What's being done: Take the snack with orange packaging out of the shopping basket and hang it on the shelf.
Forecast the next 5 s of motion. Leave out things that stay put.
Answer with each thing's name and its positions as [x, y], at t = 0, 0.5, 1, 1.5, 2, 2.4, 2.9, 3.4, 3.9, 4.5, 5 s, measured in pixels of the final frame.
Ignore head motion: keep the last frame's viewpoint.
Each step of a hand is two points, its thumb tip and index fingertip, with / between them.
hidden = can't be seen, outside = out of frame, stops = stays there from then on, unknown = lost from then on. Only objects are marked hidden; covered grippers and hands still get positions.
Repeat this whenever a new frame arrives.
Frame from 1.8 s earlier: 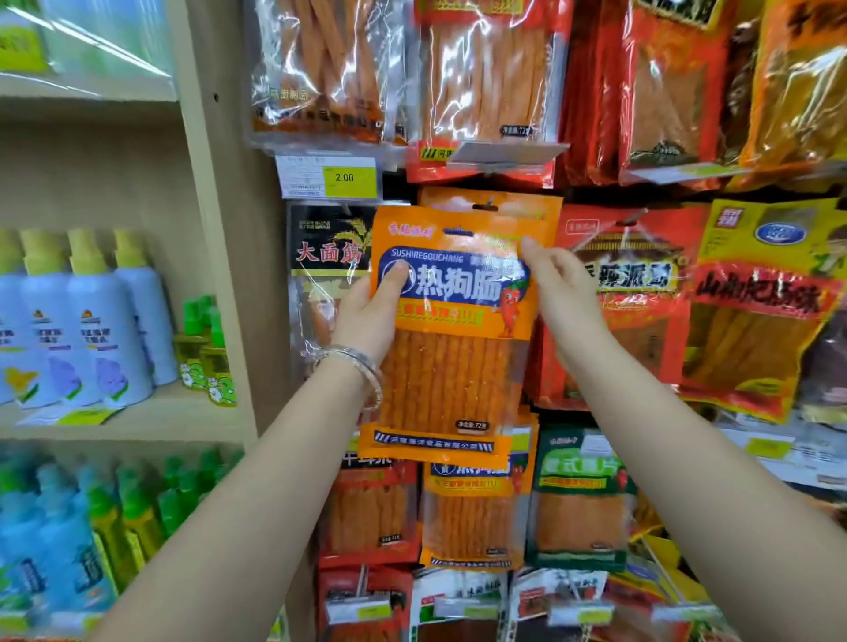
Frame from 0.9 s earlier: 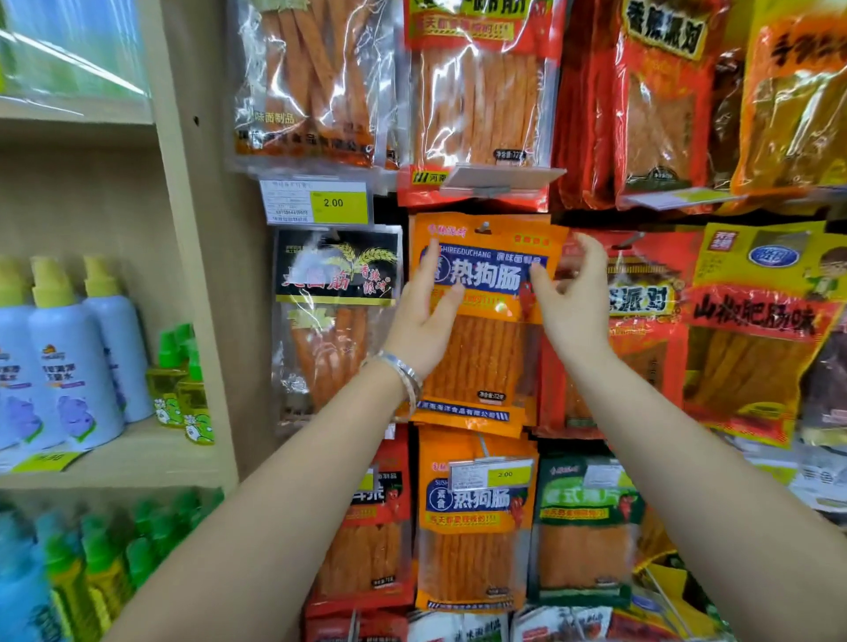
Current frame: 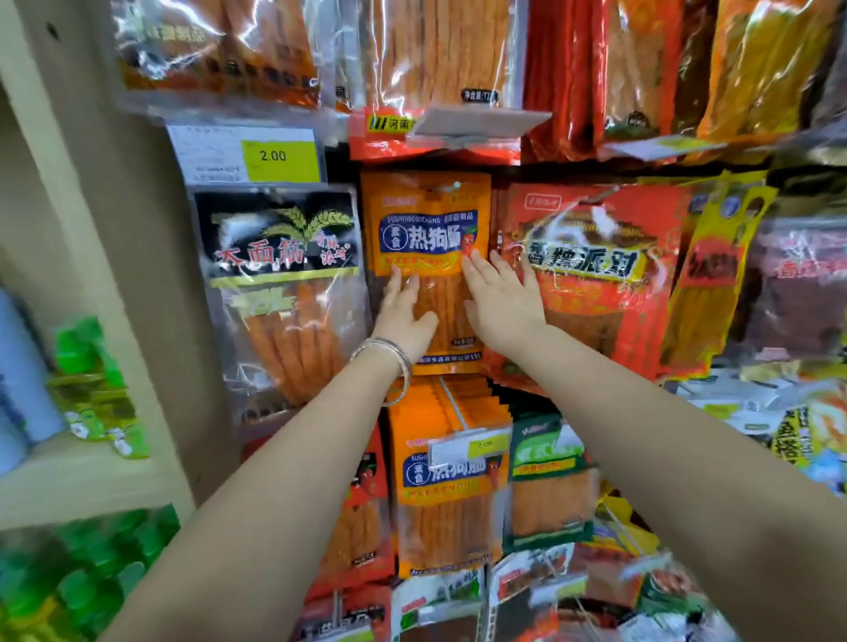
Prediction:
orange snack packet: [427, 271] [429, 337] stops
left hand: [433, 310]/[414, 269] outside outside outside outside outside outside outside outside outside outside
right hand: [467, 292]/[465, 249] [518, 616]/[507, 587] outside outside outside outside outside outside outside outside outside

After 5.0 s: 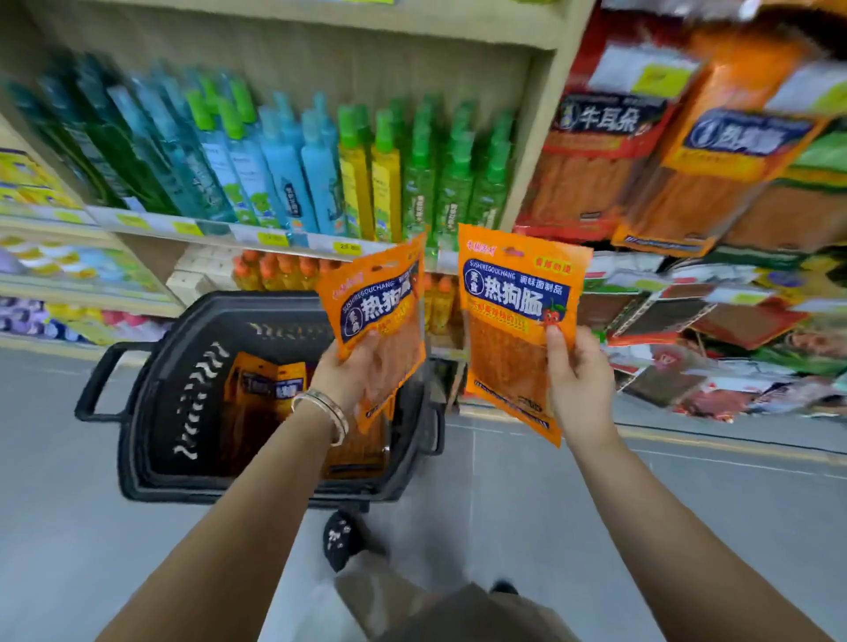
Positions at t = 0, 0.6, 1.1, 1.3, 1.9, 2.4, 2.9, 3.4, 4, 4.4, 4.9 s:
orange snack packet: [381, 328] [757, 105] outside outside outside outside outside outside outside outside outside
orange snack packet: [516, 331] outside outside outside outside hidden hidden hidden hidden hidden hidden
left hand: [373, 325]/[370, 333] [719, 22]/[700, 73] outside outside outside outside outside outside outside [541, 262]/[542, 253] [270, 439]/[269, 436]
right hand: [552, 329]/[539, 334] outside outside outside outside outside outside outside outside [661, 220]/[660, 205] [360, 414]/[364, 406]

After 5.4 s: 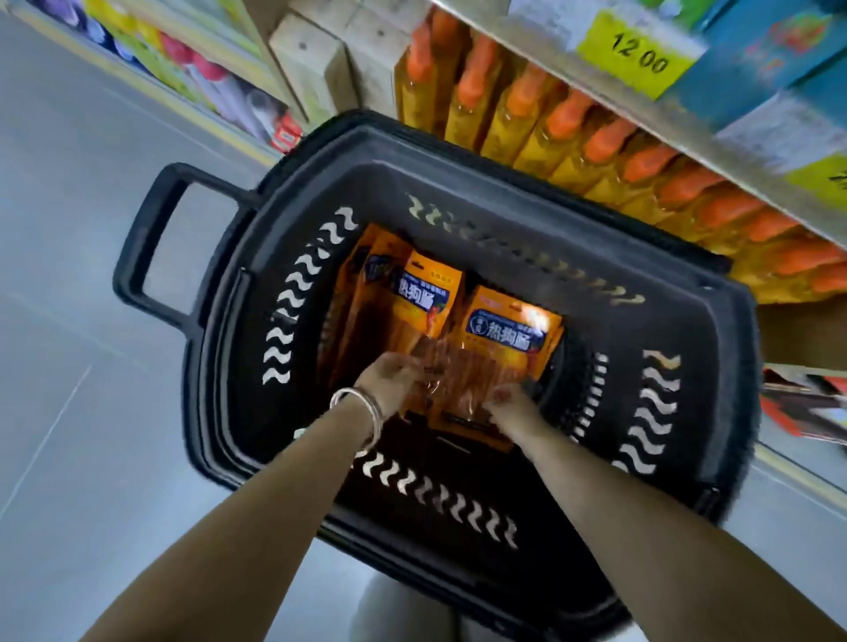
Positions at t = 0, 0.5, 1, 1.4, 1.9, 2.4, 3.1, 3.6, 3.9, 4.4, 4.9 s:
orange snack packet: [413, 324] [411, 324] [449, 359] [436, 380] [422, 372] [448, 374] outside hidden hidden hidden hidden
orange snack packet: [492, 364] [492, 364] [492, 364] [492, 364] [503, 368] [555, 411] hidden hidden hidden hidden hidden
left hand: [415, 369]/[419, 367] [393, 348]/[401, 346] [424, 338]/[407, 323] [428, 365]/[427, 367] [417, 358]/[412, 364] [439, 360]/[427, 364] unknown
right hand: [482, 399]/[488, 402] [434, 333]/[445, 334] [489, 359]/[477, 358] [498, 360]/[493, 366] [486, 388]/[508, 399] [555, 389]/[549, 399] outside unknown

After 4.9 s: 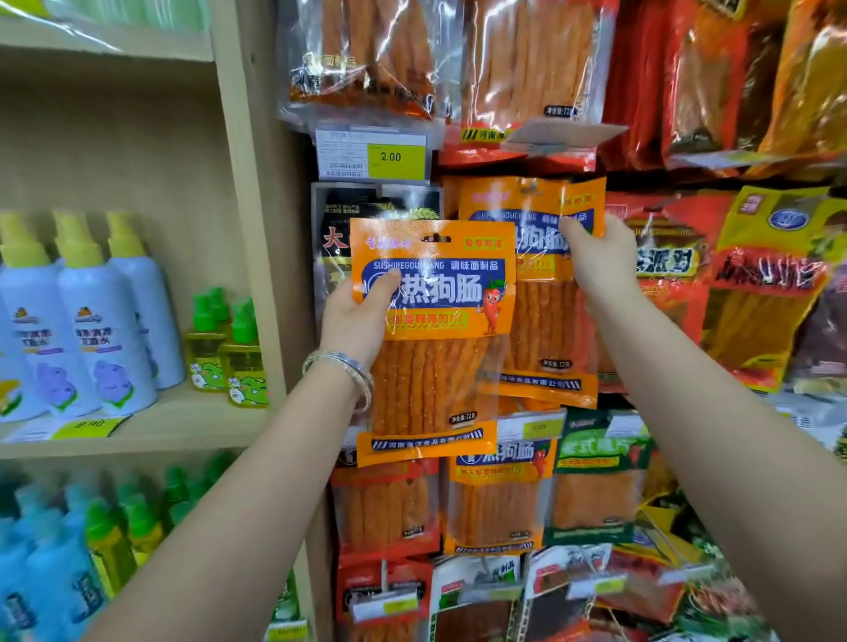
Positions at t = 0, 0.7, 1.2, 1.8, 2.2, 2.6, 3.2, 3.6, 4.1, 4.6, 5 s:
orange snack packet: [431, 342] [533, 296] [569, 285] [531, 272] [515, 266] [537, 304] stops
left hand: [393, 268]/[390, 277] [486, 228]/[456, 214] [506, 201]/[485, 131] [495, 344]/[480, 273] [497, 335]/[478, 271] [460, 472]/[462, 447] outside outside outside outside outside
right hand: [564, 219]/[558, 235] [552, 207]/[549, 220] [574, 190]/[573, 204] [521, 318]/[523, 277] [530, 309]/[519, 267] [519, 428]/[514, 404] outside outside outside outside outside

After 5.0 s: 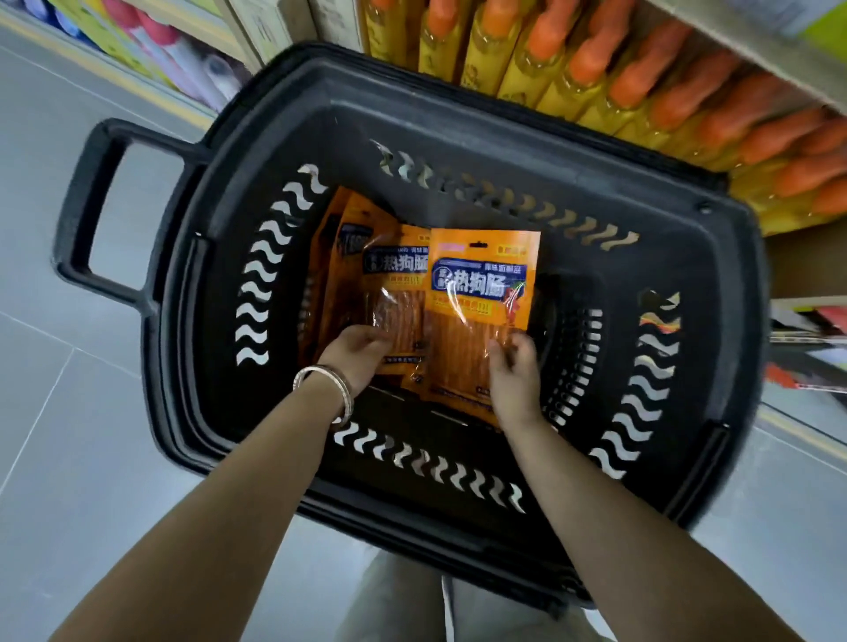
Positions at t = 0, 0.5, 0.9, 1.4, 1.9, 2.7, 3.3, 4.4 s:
orange snack packet: [476, 322] [383, 314] [384, 313] [382, 296] [537, 328] hidden hidden hidden
orange snack packet: hidden [475, 331] [476, 333] [481, 340] outside hidden hidden hidden
left hand: [390, 336]/[388, 336] [371, 321]/[366, 324] [368, 323]/[361, 325] [368, 290]/[365, 312] [557, 336]/[543, 296] unknown
right hand: [490, 340]/[495, 335] [473, 329]/[471, 333] [483, 334]/[506, 347] [481, 361]/[496, 338] outside unknown

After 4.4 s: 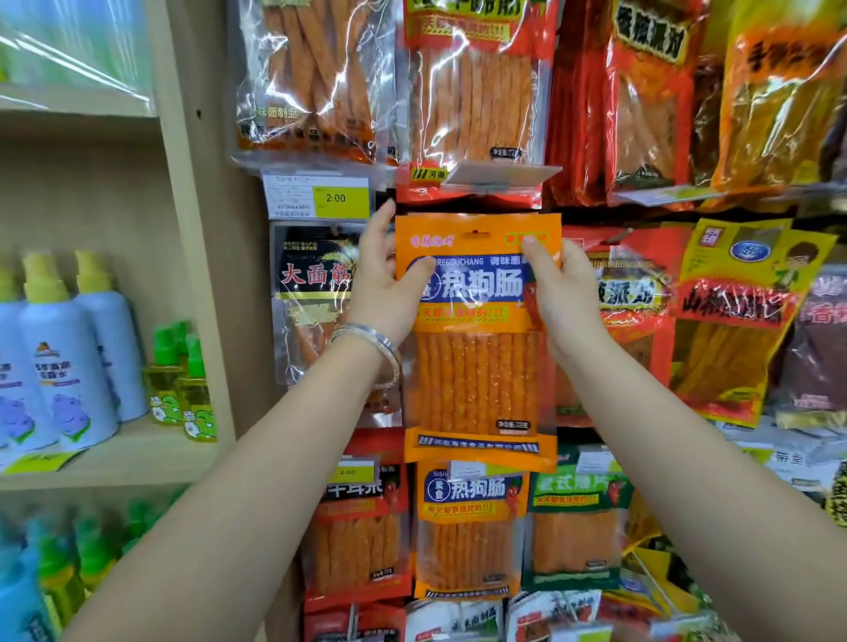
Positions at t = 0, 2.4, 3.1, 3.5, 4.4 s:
left hand: [428, 259]/[403, 205] outside outside outside outside
right hand: [526, 237]/[524, 257] outside outside outside outside

